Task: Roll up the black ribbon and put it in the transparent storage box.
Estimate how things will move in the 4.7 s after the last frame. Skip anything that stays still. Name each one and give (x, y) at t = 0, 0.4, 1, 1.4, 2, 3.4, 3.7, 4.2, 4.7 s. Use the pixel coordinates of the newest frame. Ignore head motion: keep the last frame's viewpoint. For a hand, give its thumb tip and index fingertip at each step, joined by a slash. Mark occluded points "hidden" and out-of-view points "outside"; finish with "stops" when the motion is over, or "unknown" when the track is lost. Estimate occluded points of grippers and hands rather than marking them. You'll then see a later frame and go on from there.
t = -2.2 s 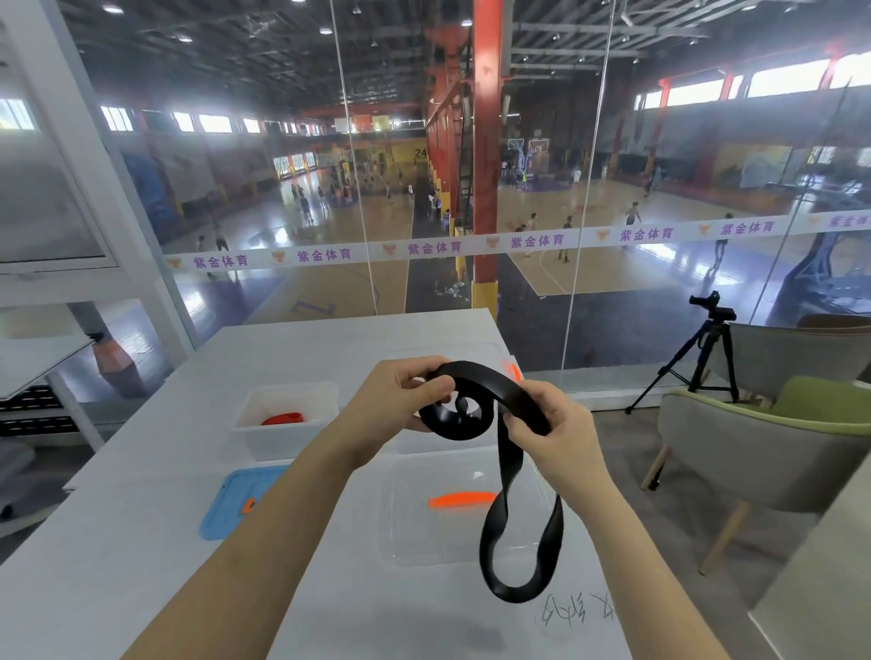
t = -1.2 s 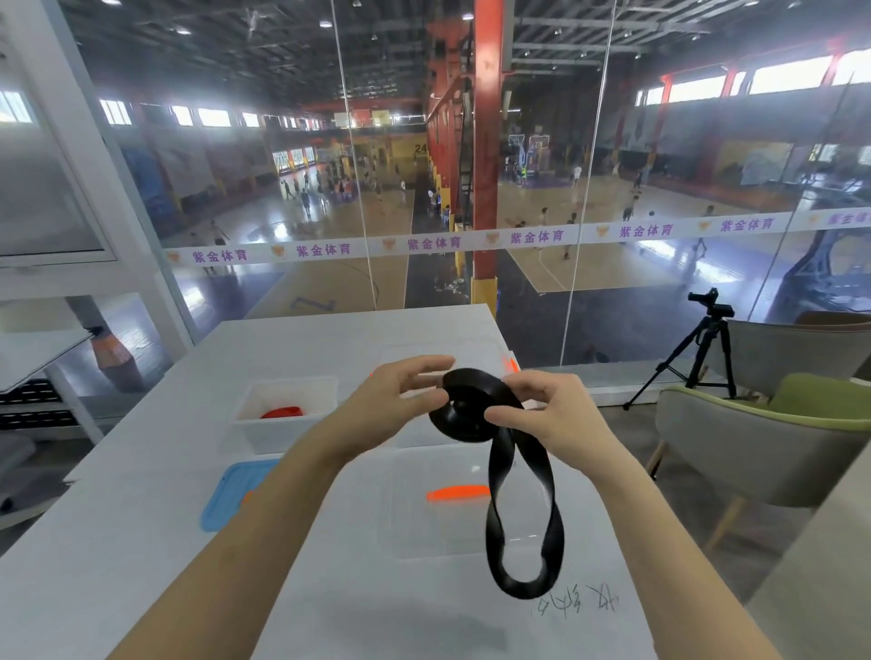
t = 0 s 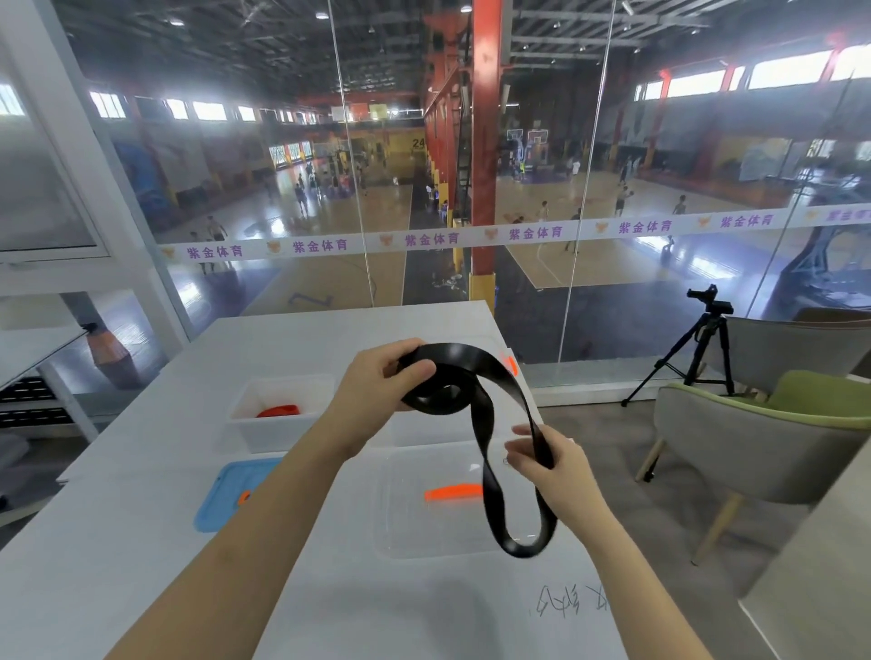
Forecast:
black ribbon: (456, 389) (425, 355) (386, 361) (394, 364) (431, 388) (457, 422) (443, 422) (440, 427) (432, 420)
left hand: (426, 364)/(439, 356) (382, 336)/(396, 325) (336, 348)/(349, 343) (352, 345)/(367, 337) (413, 356)/(428, 350) (425, 393)/(432, 362) (426, 398)/(440, 390) (428, 408)/(435, 371) (399, 390)/(418, 382)
right hand: (513, 458)/(513, 438) (517, 483)/(524, 474) (575, 414)/(572, 429) (545, 446)/(536, 438) (469, 398)/(466, 375) (469, 415)/(470, 399) (456, 417)/(454, 395) (455, 428)/(449, 409) (456, 419)/(452, 402)

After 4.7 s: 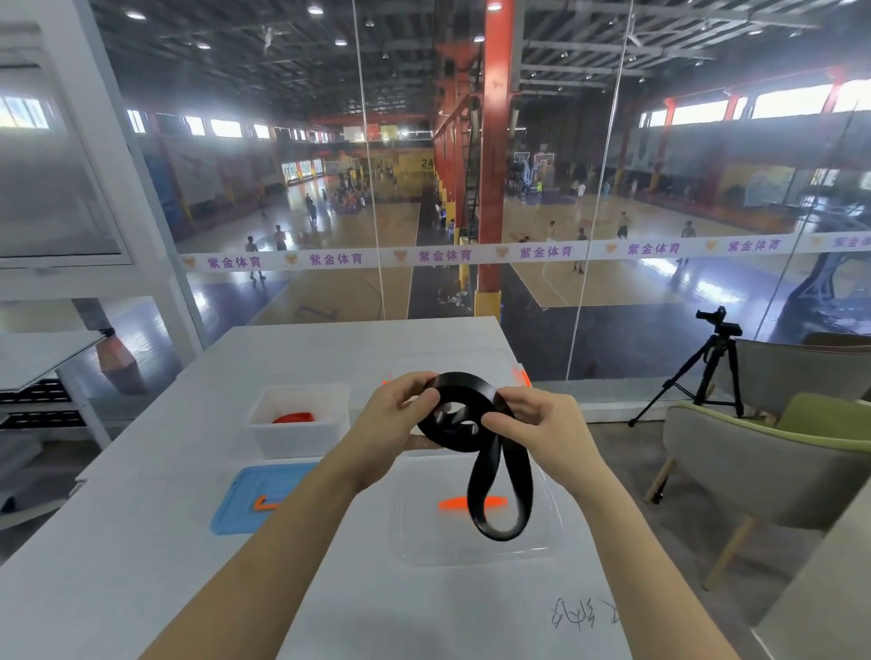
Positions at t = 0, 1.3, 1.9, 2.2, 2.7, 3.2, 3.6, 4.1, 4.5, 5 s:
black ribbon: (465, 422) (452, 411) (455, 407) (451, 407) (462, 414) (480, 416) (433, 410) (389, 408) (388, 391) (411, 363)
left hand: (434, 392)/(451, 386) (433, 382)/(444, 380) (434, 378)/(442, 374) (431, 377)/(441, 372) (445, 385)/(455, 370) (456, 383)/(468, 379) (400, 386)/(417, 390) (386, 389)/(394, 391) (377, 375)/(387, 372) (397, 353)/(405, 353)
right hand: (488, 421)/(485, 404) (515, 434)/(512, 417) (549, 414)/(534, 409) (558, 407)/(541, 408) (534, 415)/(530, 398) (499, 409)/(503, 396) (461, 417)/(463, 407) (409, 395)/(413, 384) (420, 377)/(421, 367) (424, 362)/(430, 348)

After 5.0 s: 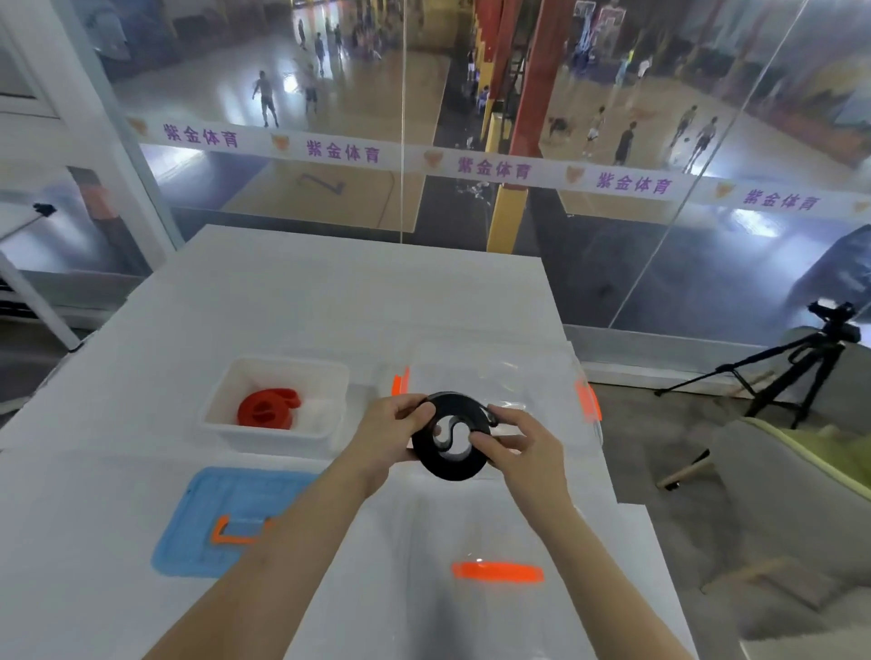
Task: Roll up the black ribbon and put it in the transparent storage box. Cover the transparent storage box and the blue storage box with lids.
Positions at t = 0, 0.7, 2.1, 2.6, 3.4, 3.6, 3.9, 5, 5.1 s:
black ribbon: (453, 437) (451, 394) (438, 411) stops
transparent lid with orange handle: (497, 574) (497, 574) (497, 574) (497, 574) (493, 583) (499, 592) (518, 572) (501, 388) (500, 389)
left hand: (429, 407)/(442, 406) (455, 404)/(407, 362) (451, 414)/(419, 382) (457, 553)/(431, 515) (451, 610)/(407, 558) (452, 614)/(404, 567) (463, 608)/(415, 546) (461, 396)/(430, 372) (462, 403)/(427, 374)
right hand: (474, 436)/(486, 408) (462, 389)/(466, 391) (474, 395)/(473, 388) (543, 551)/(542, 527) (548, 613)/(572, 586) (554, 621)/(583, 591) (580, 617)/(614, 582) (547, 406)/(570, 388) (545, 409)/(570, 391)

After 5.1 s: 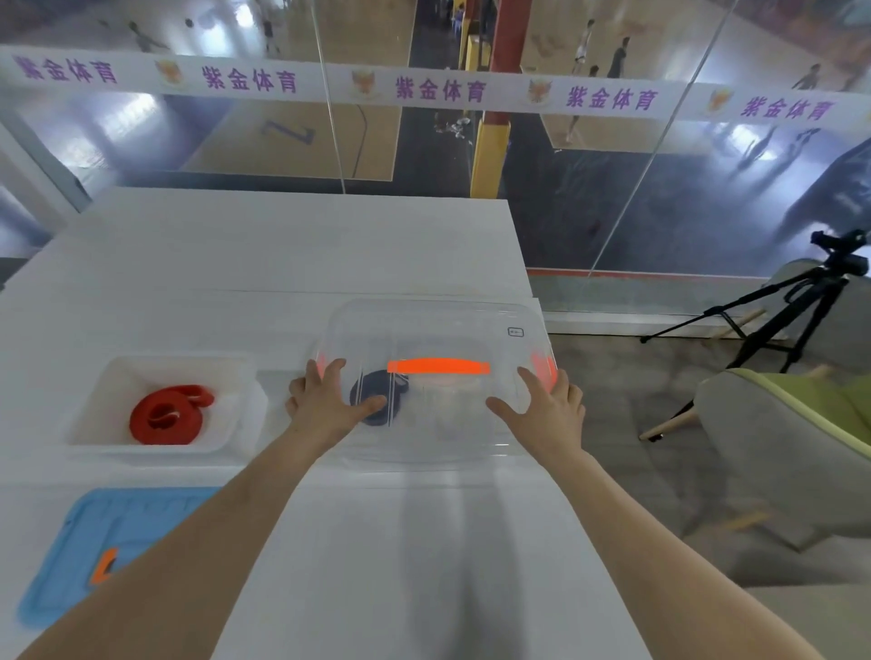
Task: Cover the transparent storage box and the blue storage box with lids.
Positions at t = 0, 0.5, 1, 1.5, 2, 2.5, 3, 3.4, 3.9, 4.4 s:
blue lid with orange handle: (116, 551) (116, 551) (116, 551) (116, 551) (116, 551) (116, 551) (129, 556) (128, 561) (111, 438) (157, 396)
left hand: (382, 399)/(341, 363) (383, 414)/(327, 364) (385, 421)/(320, 364) (386, 421)/(319, 365) (359, 423)/(330, 380) (147, 534)/(149, 489) (69, 583)/(59, 536) (68, 578)/(56, 541) (32, 474)/(9, 433) (103, 430)/(89, 396)
right hand: (488, 399)/(521, 370) (483, 403)/(511, 372) (484, 406)/(510, 374) (495, 405)/(518, 373) (453, 416)/(467, 392) (232, 523)/(241, 486) (162, 581)/(196, 528) (149, 588)/(195, 540) (140, 479)/(168, 436) (168, 424)/(197, 396)

